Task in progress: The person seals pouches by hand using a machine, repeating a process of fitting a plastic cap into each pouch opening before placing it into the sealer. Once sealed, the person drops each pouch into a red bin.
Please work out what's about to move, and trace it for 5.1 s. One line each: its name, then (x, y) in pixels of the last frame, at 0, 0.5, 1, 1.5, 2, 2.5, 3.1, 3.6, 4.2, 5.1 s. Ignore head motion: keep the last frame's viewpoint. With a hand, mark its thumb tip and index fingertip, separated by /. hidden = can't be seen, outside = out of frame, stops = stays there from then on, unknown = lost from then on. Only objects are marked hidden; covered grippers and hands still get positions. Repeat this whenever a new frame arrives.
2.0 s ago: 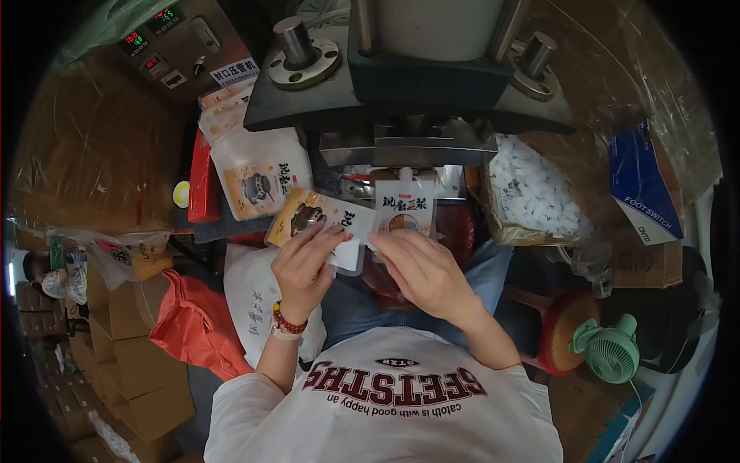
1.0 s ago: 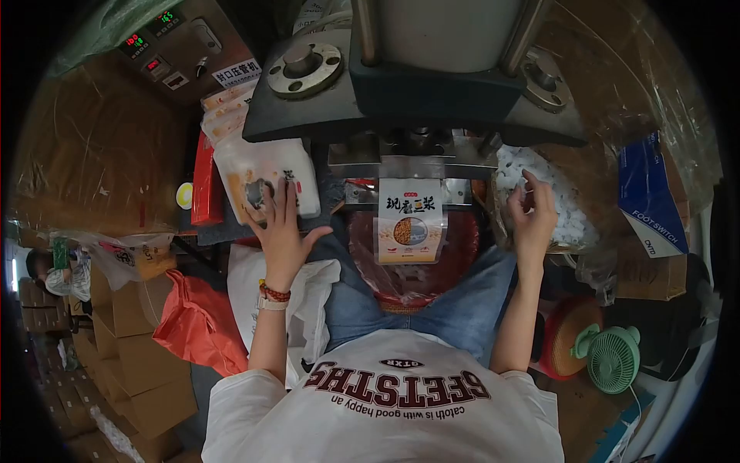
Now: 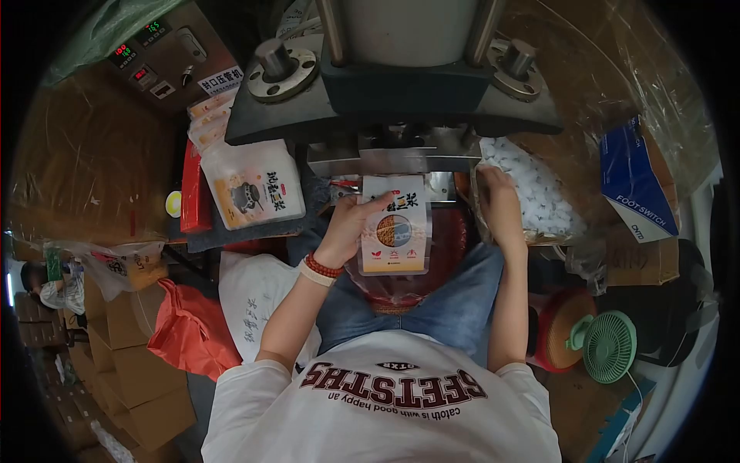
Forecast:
printed soy milk pouch: (257, 193) (279, 227) (389, 251) (393, 226) (391, 211) hidden hidden hidden hidden hidden
printed soy milk pouch: hidden (255, 191) (255, 191) (255, 191) (298, 237) (393, 244) (396, 222) hidden hidden hidden
printed soy milk pouch: hidden hidden hidden hidden (256, 193) (256, 193) (262, 201) (335, 249) (395, 228) hidden
printed soy milk pouch: hidden hidden hidden hidden hidden hidden hidden (259, 195) (259, 195) (244, 222)
white plastic spout cap: hidden (494, 195) (401, 226) hidden hidden hidden hidden hidden hidden hidden
white plastic spout cap: hidden hidden hidden hidden (388, 242) (396, 186) hidden hidden hidden hidden
left hand: (387, 196)/(394, 200) (285, 256)/(292, 228) (376, 262)/(382, 248) (385, 207)/(385, 205) (298, 261)/(313, 237) (394, 221)/(399, 222) (281, 229)/(266, 203) (330, 268)/(350, 245) (389, 199)/(395, 203) (243, 231)/(242, 223)
right hand: (481, 188)/(476, 161) (487, 204)/(491, 178) (396, 252)/(404, 211) (490, 186)/(493, 172) (395, 254)/(393, 231) (473, 204)/(486, 178) (489, 185)/(494, 179) (386, 268)/(378, 247) (489, 182)/(492, 172) (410, 246)/(402, 252)

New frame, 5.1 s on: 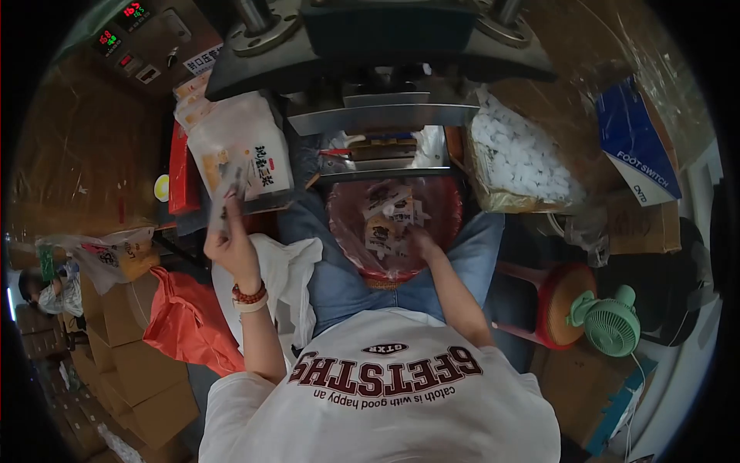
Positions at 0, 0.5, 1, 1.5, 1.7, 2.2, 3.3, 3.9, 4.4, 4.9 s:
printed soy milk pouch: (230, 194) (250, 262) (335, 232) (340, 223) (354, 237) (384, 189) hidden hidden hidden hidden
printed soy milk pouch: (250, 162) (250, 162) (250, 162) (250, 162) (250, 162) (250, 162) (350, 222) (387, 194) (387, 187) hidden
printed soy milk pouch: hidden hidden hidden hidden hidden hidden (240, 163) (240, 163) (256, 202) (306, 216)
white plastic spout cap: hidden hidden hidden (411, 227) (397, 234) hidden hidden hidden hidden hidden
left hand: (230, 205)/(229, 197) (217, 269)/(220, 250) (324, 227)/(331, 225) (332, 247)/(348, 221) (340, 249)/(359, 225) (377, 165)/(384, 170) (348, 236)/(361, 216) (373, 161)/(380, 165) (268, 227)/(275, 201) (308, 239)/(321, 211)
right hand: (404, 220)/(396, 227) (382, 252)/(382, 241) (383, 254)/(382, 244) (410, 238)/(410, 217) (395, 244)/(392, 215) (486, 159)/(488, 149) (387, 242)/(382, 215) (491, 168)/(493, 156) (504, 176)/(497, 159) (470, 196)/(481, 162)

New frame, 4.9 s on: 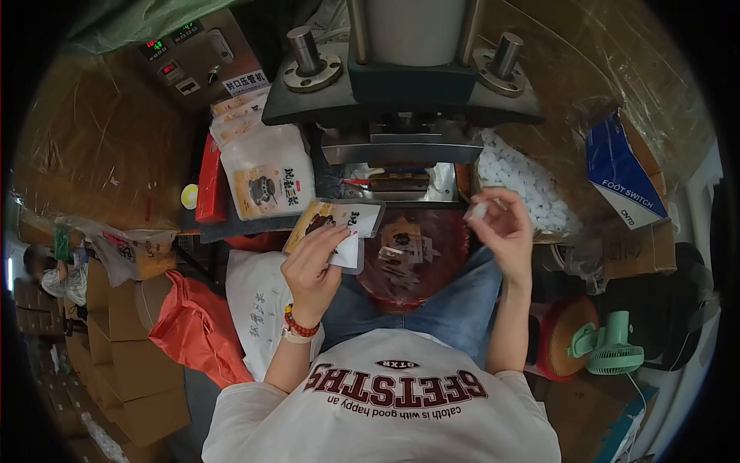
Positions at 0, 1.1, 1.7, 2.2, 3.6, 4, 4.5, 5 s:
printed soy milk pouch: (333, 231) (377, 228) (399, 211) (397, 207) hidden hidden hidden hidden
printed soy milk pouch: (272, 185) (272, 185) (272, 185) (296, 220) (401, 218) hidden hidden hidden
printed soy milk pouch: hidden hidden hidden (272, 178) (288, 217) (322, 227) (345, 226) (404, 242)
white plastic spout cap: (478, 211) (401, 228) hidden hidden hidden hidden hidden hidden
white plastic spout cap: hidden hidden hidden hidden hidden hidden (482, 195) (418, 213)
left hand: (329, 254)/(344, 231) (368, 252)/(383, 233) (394, 188)/(399, 197) (300, 243)/(312, 223) (291, 244)/(298, 221) (324, 248)/(335, 226) (347, 247)/(359, 224) (400, 248)/(402, 240)
right hand: (472, 224)/(483, 194) (413, 248)/(403, 227) (487, 187)/(488, 177) (431, 238)/(436, 203) (494, 191)/(498, 178) (497, 189)/(502, 174) (484, 206)/(490, 180) (429, 221)/(439, 185)

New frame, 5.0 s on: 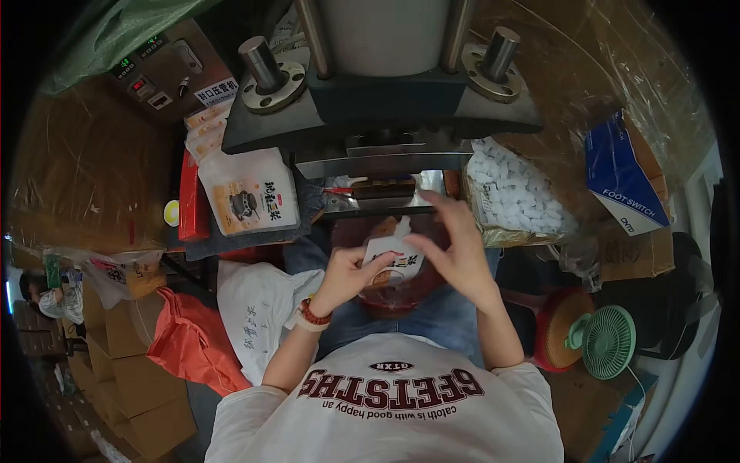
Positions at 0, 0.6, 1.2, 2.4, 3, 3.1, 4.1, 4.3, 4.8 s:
printed soy milk pouch: (391, 255) (387, 224) hidden hidden hidden hidden hidden hidden hidden
printed soy milk pouch: (252, 200) (249, 200) (324, 259) (377, 231) hidden hidden hidden hidden hidden
printed soy milk pouch: hidden hidden (248, 205) (287, 238) (381, 248) (383, 231) hidden hidden hidden
printed soy milk pouch: hidden hidden hidden (249, 200) (249, 200) (249, 200) (325, 268) (380, 265) (383, 229)
white plastic spout cap: (404, 226) (393, 209) (378, 188) hidden hidden hidden hidden hidden hidden
white plastic spout cap: hidden hidden hidden (406, 236) (385, 189) hidden hidden hidden hidden
white plastic spout cap: hidden hidden hidden hidden hidden hidden (370, 275) (389, 212) hidden
left hand: (387, 261)/(389, 251) (317, 209)/(292, 188) (319, 275)/(336, 252) (291, 259)/(302, 236) (381, 223)/(388, 225) (378, 204)/(385, 206) (336, 278)/(348, 262) (379, 247)/(383, 248) (368, 202)/(369, 203)
right hand: (415, 236)/(425, 197) (496, 181)/(499, 165) (371, 280)/(378, 262) (408, 249)/(406, 223) (473, 202)/(479, 178) (488, 187)/(490, 173) (369, 288)/(362, 256) (408, 239)/(417, 205) (482, 194)/(485, 182)

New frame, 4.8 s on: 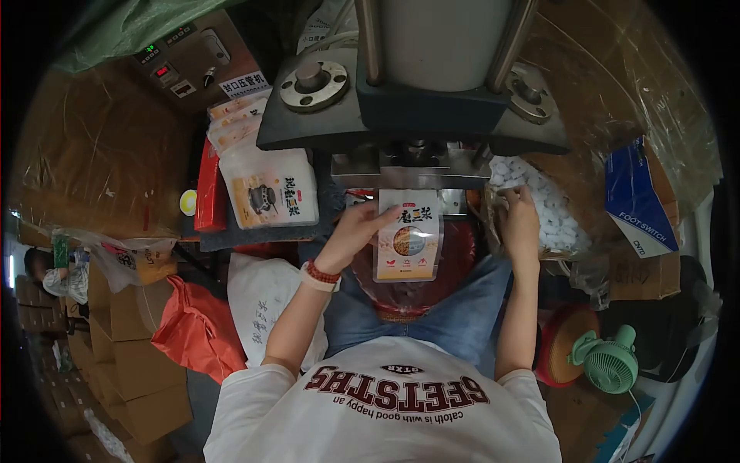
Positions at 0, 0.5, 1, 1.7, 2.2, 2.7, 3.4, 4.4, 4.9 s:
printed soy milk pouch: (273, 194) (306, 235) (351, 259) (382, 254) (405, 236) (409, 228) hidden hidden hidden
printed soy milk pouch: hidden (273, 195) (273, 195) (273, 195) (273, 195) (276, 204) (393, 261) (407, 233) hidden
printed soy milk pouch: hidden hidden hidden hidden hidden hidden (276, 199) (293, 243) (384, 269)
white plastic spout cap: hidden (433, 242) (401, 259) (421, 250) hidden hidden hidden hidden hidden
white plastic spout cap: hidden hidden hidden hidden hidden hidden hidden (508, 196) (405, 257)
left hand: (391, 207)/(391, 207) (307, 255)/(318, 238) (346, 275)/(367, 255) (375, 271)/(395, 248) (402, 206)/(407, 211) (312, 245)/(294, 203) (391, 267)/(393, 258) (298, 264)/(310, 240) (371, 268)/(381, 253)
right hand: (502, 206)/(505, 195) (436, 258)/(436, 227) (417, 278)/(410, 254) (442, 266)/(428, 244) (509, 204)/(515, 189) (497, 200)/(498, 190) (407, 263)/(407, 245) (502, 202)/(506, 191) (411, 273)/(403, 244)

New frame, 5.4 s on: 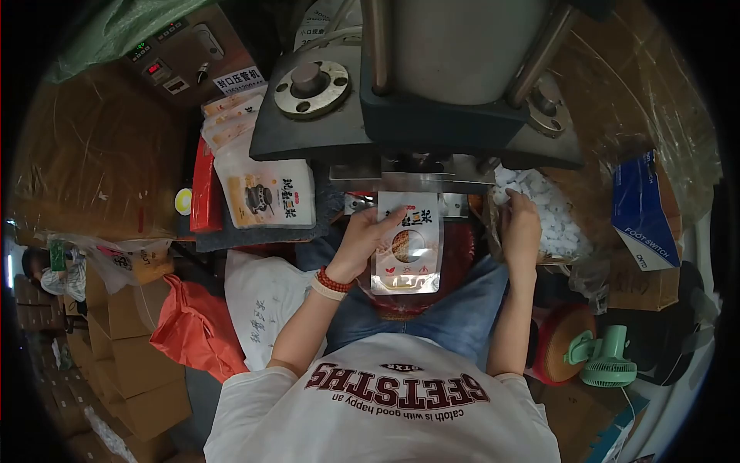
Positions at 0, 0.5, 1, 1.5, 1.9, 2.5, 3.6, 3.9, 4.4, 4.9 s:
printed soy milk pouch: (269, 196) (296, 236) (396, 261) (406, 242) (408, 235) hidden hidden hidden hidden hidden
printed soy milk pouch: hidden (270, 198) (270, 198) (270, 198) (286, 232) (396, 271) (404, 227) hidden hidden hidden
printed soy milk pouch: hidden hidden hidden hidden (268, 195) (268, 195) (318, 251) (362, 263) (394, 269) (410, 241)
white plastic spout cap: hidden (451, 249) (413, 239) hidden hidden hidden hidden hidden hidden hidden
white plastic spout cap: hidden hidden hidden hidden (439, 255) (410, 221) (409, 197) hidden hidden hidden
white plastic spout cap: hidden hidden hidden hidden hidden hidden (370, 254) (405, 252) (426, 266) hidden
left hand: (400, 214)/(402, 217) (293, 259)/(307, 236) (379, 269)/(385, 255) (398, 218)/(404, 221) (288, 257)/(300, 233) (393, 261)/(392, 257) (321, 271)/(337, 250) (359, 278)/(380, 257) (378, 278)/(398, 258) (403, 210)/(410, 215)
right hand: (504, 207)/(510, 192) (448, 265)/(455, 231) (423, 262)/(422, 225) (502, 202)/(503, 187) (439, 262)/(437, 230) (443, 250)/(449, 219) (380, 265)/(372, 243) (428, 275)/(413, 250) (434, 282)/(427, 251) (515, 200)/(519, 192)

